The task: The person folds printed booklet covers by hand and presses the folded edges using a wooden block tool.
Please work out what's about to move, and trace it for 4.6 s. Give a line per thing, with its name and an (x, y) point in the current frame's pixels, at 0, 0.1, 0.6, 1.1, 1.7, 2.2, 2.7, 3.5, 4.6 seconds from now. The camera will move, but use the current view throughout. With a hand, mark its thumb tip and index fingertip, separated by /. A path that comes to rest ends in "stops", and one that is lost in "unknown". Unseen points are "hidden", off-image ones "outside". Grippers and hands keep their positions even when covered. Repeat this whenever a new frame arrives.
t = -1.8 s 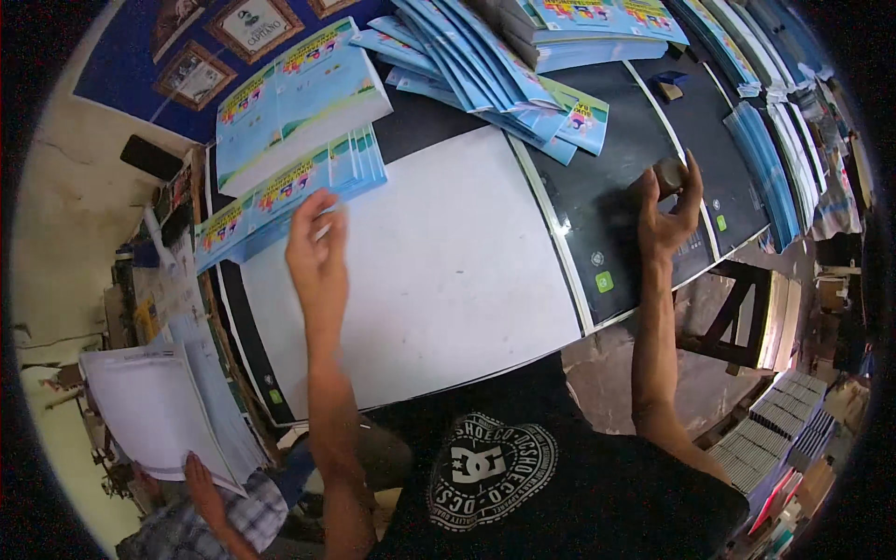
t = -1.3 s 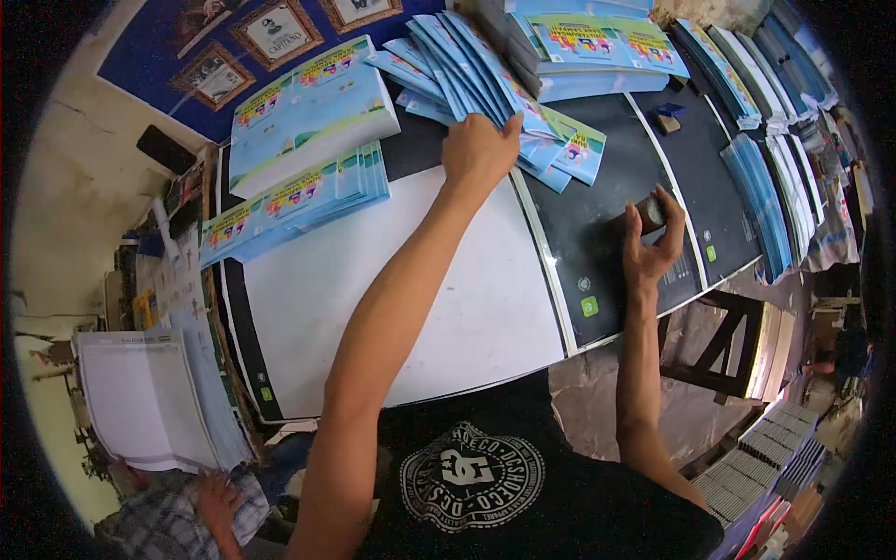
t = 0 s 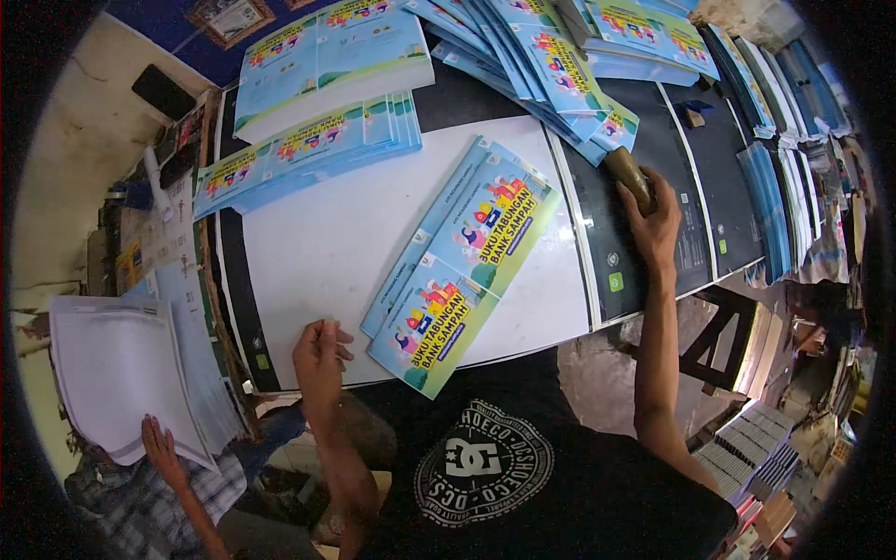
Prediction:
folded blue booklet cover: (466, 273) (466, 273) (474, 274) (470, 276) (395, 282) (336, 322) (350, 314) (454, 167) (464, 122)
folded blue booklet cover: (424, 248) (424, 248) (424, 248) (424, 248) (424, 248) (464, 290) (548, 22) (503, 36) (503, 36)
left hand: (335, 323)/(340, 325) (347, 320)/(338, 315) (470, 310)/(406, 255) (438, 288)/(422, 290) (363, 306)/(361, 307) (312, 355)/(313, 347) (316, 344)/(319, 343) (320, 198)/(244, 186) (441, 169)/(435, 167)
right hand: (626, 187)/(645, 169) (624, 188)/(642, 170) (624, 191)/(648, 168) (612, 194)/(639, 166) (549, 219)/(570, 171) (481, 277)/(478, 223) (600, 24)/(621, 6) (538, 162)/(543, 160) (471, 161)/(493, 135)

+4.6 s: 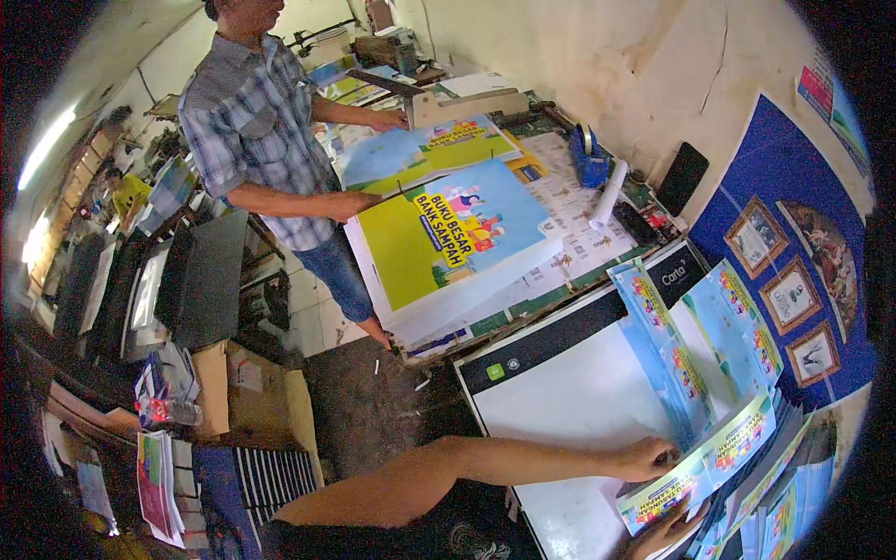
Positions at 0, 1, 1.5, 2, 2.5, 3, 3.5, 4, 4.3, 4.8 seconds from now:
folded blue booklet cover: (700, 466) (707, 469) (706, 468) (706, 487) (694, 489) (697, 496) (696, 470) (676, 483) (634, 519) (656, 495)
left hand: (671, 470)/(670, 463) (659, 492)/(674, 476) (660, 491)/(682, 473) (653, 490)/(694, 477) (656, 496)/(681, 476) (665, 495)/(688, 478) (667, 462)/(673, 456) (683, 443)/(669, 451) (667, 492)/(651, 489) (678, 463)/(673, 458)
right hand: (688, 495)/(701, 495) (683, 503)/(705, 495) (679, 501)/(699, 492) (696, 533)/(709, 508) (692, 526)/(697, 506) (688, 523)/(702, 507) (691, 508)/(708, 495) (689, 512)/(709, 500) (686, 519)/(707, 507) (679, 496)/(703, 483)

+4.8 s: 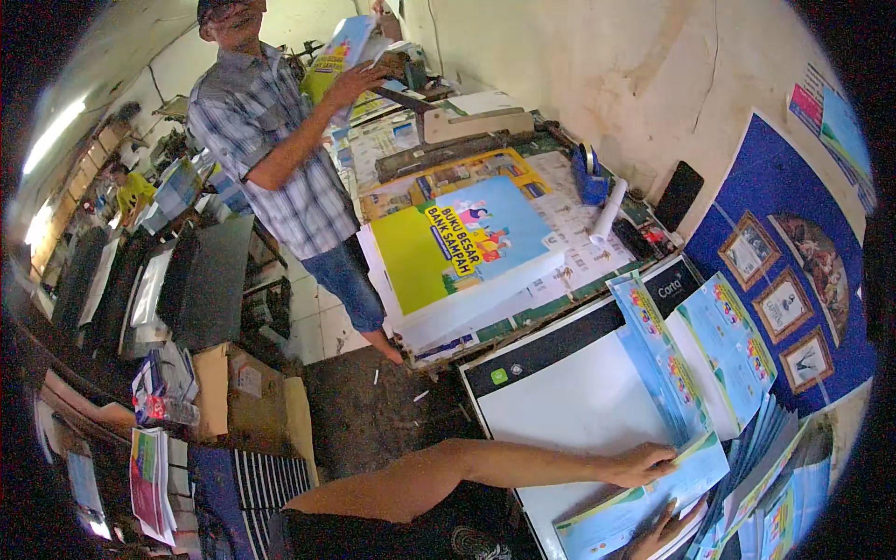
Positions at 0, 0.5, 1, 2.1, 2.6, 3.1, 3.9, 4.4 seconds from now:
folded blue booklet cover: (651, 501) (634, 502) (636, 508) (639, 501) (630, 499) (619, 502) (628, 495) (625, 492)
left hand: (673, 470)/(668, 466) (657, 477)/(657, 469) (654, 480)/(650, 466) (632, 487)/(623, 480) (628, 485)/(618, 476) (636, 476)/(627, 465) (624, 477)/(611, 465) (634, 466)/(621, 460)
right hand: (675, 501)/(698, 490) (677, 500)/(694, 496) (689, 507)/(681, 507) (693, 481)/(720, 482) (685, 468)/(702, 469) (685, 469)/(693, 471) (696, 467)/(705, 469) (709, 467)/(708, 464)

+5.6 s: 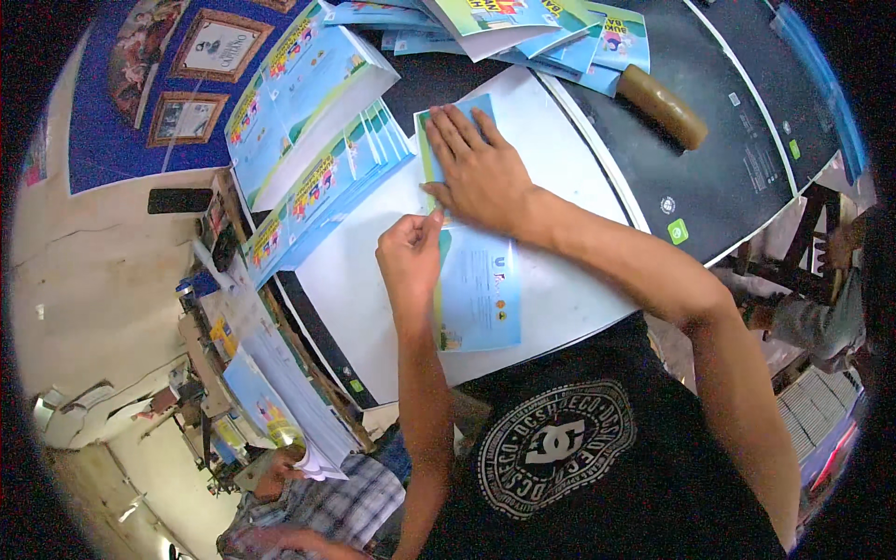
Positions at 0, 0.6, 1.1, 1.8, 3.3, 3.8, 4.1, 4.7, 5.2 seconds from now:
wooden block tool: (662, 106) (662, 106) (662, 106) (662, 106) (525, 165) (484, 118) (503, 317) (510, 189) (518, 305)
folded blue booklet cover: (473, 228) (474, 227) (476, 226) (476, 226) (498, 212) (482, 212) (475, 212) (490, 231) (485, 244)
left hand: (437, 213)/(434, 229) (438, 211)/(433, 231) (442, 213)/(440, 232) (446, 211)/(441, 229) (477, 221)/(465, 179) unknown
right hand: (429, 184)/(435, 122) (450, 184)/(455, 117) unknown

